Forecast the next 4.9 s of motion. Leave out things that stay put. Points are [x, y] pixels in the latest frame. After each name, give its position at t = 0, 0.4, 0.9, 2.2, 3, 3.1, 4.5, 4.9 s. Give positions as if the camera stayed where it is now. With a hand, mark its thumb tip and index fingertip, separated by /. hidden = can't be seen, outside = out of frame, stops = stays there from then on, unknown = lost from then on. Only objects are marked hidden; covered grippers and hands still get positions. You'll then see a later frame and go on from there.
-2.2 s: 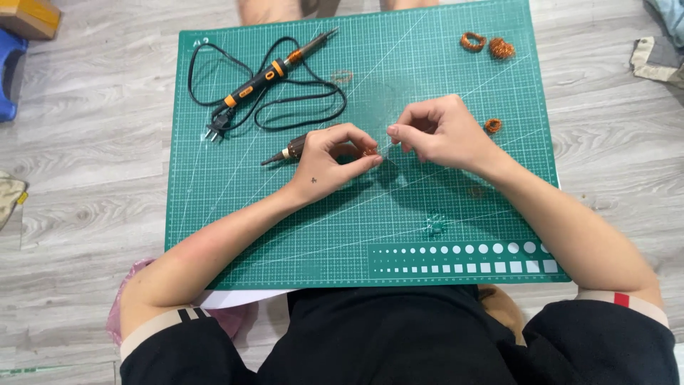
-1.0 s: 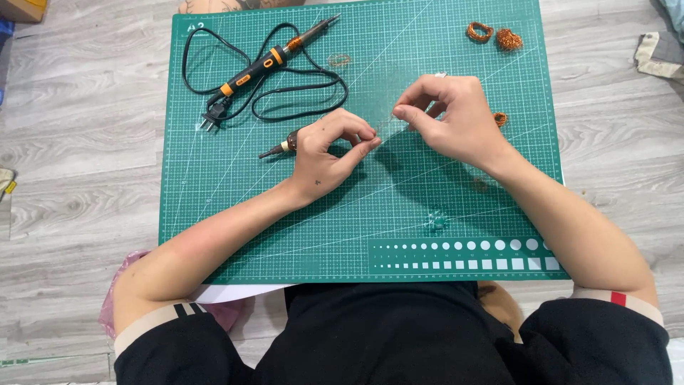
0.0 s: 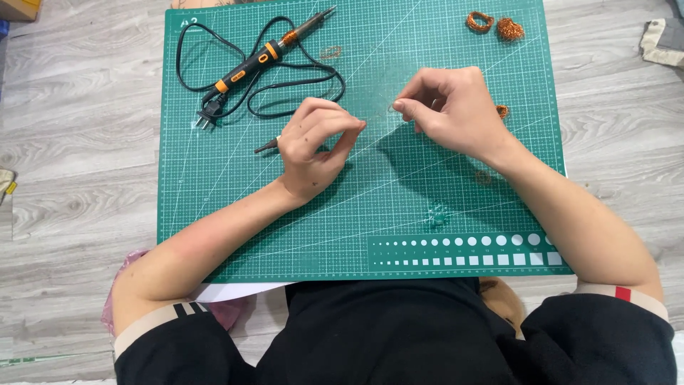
thin copper wire strand: [385, 112] [388, 127] [385, 112] [393, 103] [388, 109] [391, 108] stops
left hand: [360, 125]/[361, 125] [375, 163]/[382, 162] [363, 129]/[365, 121] [359, 128]/[365, 95] [359, 122]/[362, 110] [354, 118]/[359, 84] [370, 132]/[366, 132] [358, 133]/[371, 129]
right hand: [399, 107]/[399, 106] [400, 105]/[400, 106] [405, 103]/[406, 103] [412, 91]/[412, 93] [410, 100]/[410, 100] [411, 98]/[411, 99] [415, 88]/[416, 87] [415, 87]/[416, 88]

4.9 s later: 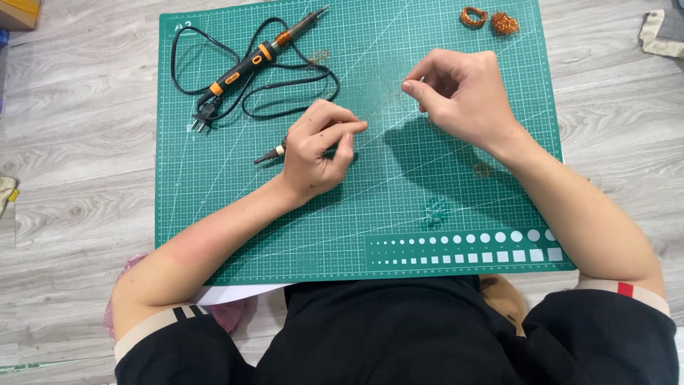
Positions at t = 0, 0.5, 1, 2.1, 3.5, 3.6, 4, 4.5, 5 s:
thin copper wire strand: [386, 105] [388, 100] [389, 99] [386, 92] [389, 100] [383, 99] [384, 103] [388, 95] [383, 127]
left hand: [352, 133]/[365, 129] [358, 121]/[354, 105] [350, 132]/[363, 132] [358, 110]/[364, 112] [368, 123]/[362, 126] [358, 121]/[360, 126] [368, 148]/[363, 142] [383, 147]/[380, 117] [372, 153]/[379, 161]
right hand: [408, 86]/[408, 87] [410, 86]/[410, 87] [418, 76]/[414, 77] [408, 80]/[404, 82] [409, 76]/[408, 78] [409, 80]/[406, 79] [405, 84]/[399, 85] [403, 77]/[398, 76] [399, 103]/[395, 105]

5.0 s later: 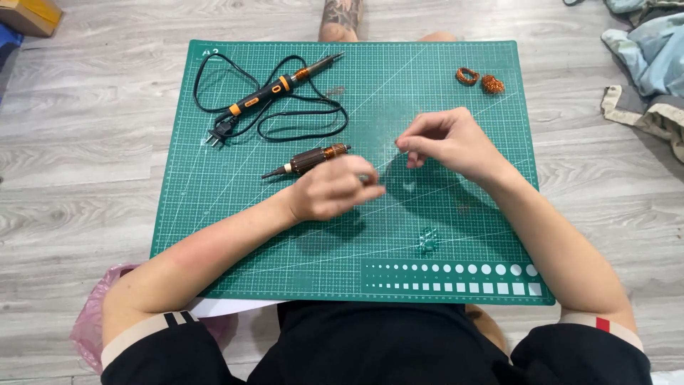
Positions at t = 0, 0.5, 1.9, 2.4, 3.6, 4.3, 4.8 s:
thin copper wire strand: [390, 161] [389, 153] [383, 151] [383, 159] [386, 161] [390, 179] [375, 150]
left hand: [380, 182]/[386, 190] [368, 164]/[378, 167] [367, 157]/[373, 122] [367, 158]/[379, 119] [372, 180]/[364, 141] [371, 195]/[349, 194] [323, 138]/[323, 160]
right hand: [404, 143]/[400, 144] [413, 127]/[412, 136] [397, 149]/[380, 116] [391, 150]/[392, 162] [404, 143]/[423, 165] [420, 150]/[421, 171] [410, 159]/[399, 168]

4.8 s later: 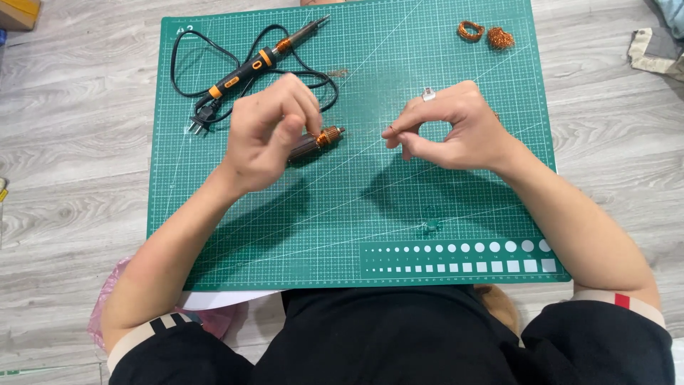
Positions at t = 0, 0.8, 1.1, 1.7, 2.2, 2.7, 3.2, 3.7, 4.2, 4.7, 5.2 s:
thin copper wire strand: [361, 124] [363, 118] [370, 134] [382, 94] [415, 83] [409, 82] [402, 89] [394, 94] [392, 98] [395, 99] [402, 76]
small copper wire coil: [496, 117] [496, 117] [474, 132] [435, 158] [409, 176] [343, 189] stops
left hand: [295, 117]/[304, 140] [380, 169]/[358, 153] [357, 136]/[367, 138] [341, 143]/[314, 163] [288, 173]/[259, 192] [269, 177]/[246, 200] [340, 144]/[327, 84] [369, 112]/[384, 123] [376, 127]/[339, 160] [372, 122]/[335, 156] [326, 138]/[332, 118]
right hand: [405, 130]/[393, 141] [382, 123]/[390, 133] [380, 123]/[381, 129] [400, 120]/[432, 147] [478, 43]/[501, 78] [471, 33]/[506, 75] [447, 75]/[446, 101] [406, 99]/[400, 126] [398, 111]/[444, 144] [417, 93]/[449, 143] [416, 82]/[435, 99]

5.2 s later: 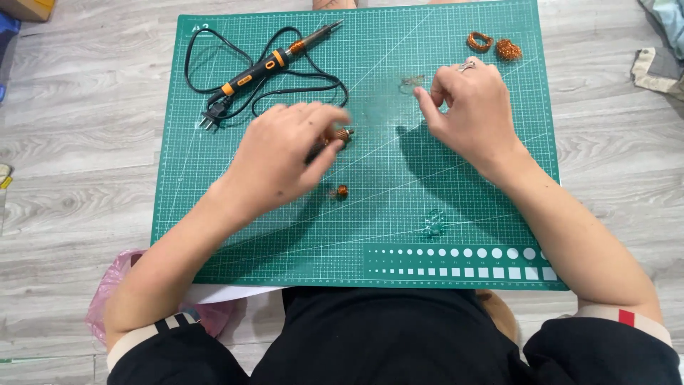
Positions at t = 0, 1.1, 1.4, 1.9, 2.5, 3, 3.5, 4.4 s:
motor armature with copper windings: [327, 139] [335, 151] [319, 140] [318, 133] [340, 145] [340, 141] [318, 130] [333, 134]
thin copper wire strand: [411, 83] [398, 95] [398, 95] [398, 95] [357, 82] [431, 106] [410, 174] [461, 83]
left hand: [337, 139]/[344, 120] [345, 158]/[344, 138] [340, 151]/[339, 133] [340, 142]/[339, 121] [353, 145]/[357, 134] [347, 138]/[349, 125] [339, 127]/[335, 106] [345, 129]/[349, 116]
right hand: [424, 90]/[442, 108] [365, 149]/[336, 127] [342, 203]/[317, 176] [368, 194]/[369, 200] [389, 137]/[371, 118] [371, 139]/[362, 127] [403, 106]/[387, 94] [376, 133]/[369, 85]

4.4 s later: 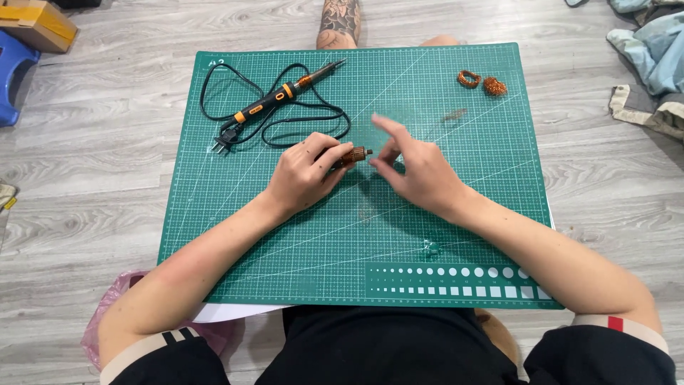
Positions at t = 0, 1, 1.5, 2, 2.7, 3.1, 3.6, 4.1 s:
motor armature with copper windings: [338, 159] [317, 143] [330, 164] [344, 190] [344, 165] [338, 154] [350, 185] [336, 157]
thin copper wire strand: [453, 117] [431, 124] [436, 129] [393, 200] [458, 145] [393, 205] [473, 149] [390, 201]
left hand: [349, 155]/[353, 143] [341, 141]/[332, 119] [351, 170]/[353, 147] [356, 206]/[373, 173] [364, 170]/[363, 145] [354, 162]/[352, 134] [365, 202]/[374, 159] [353, 161]/[349, 137]
right hand: [378, 159]/[372, 116] [387, 168]/[361, 170] [394, 160]/[372, 169] [387, 143]/[381, 138] [382, 158]/[381, 160] [391, 159]/[378, 163] [377, 166]/[385, 168] [384, 156]/[377, 166]

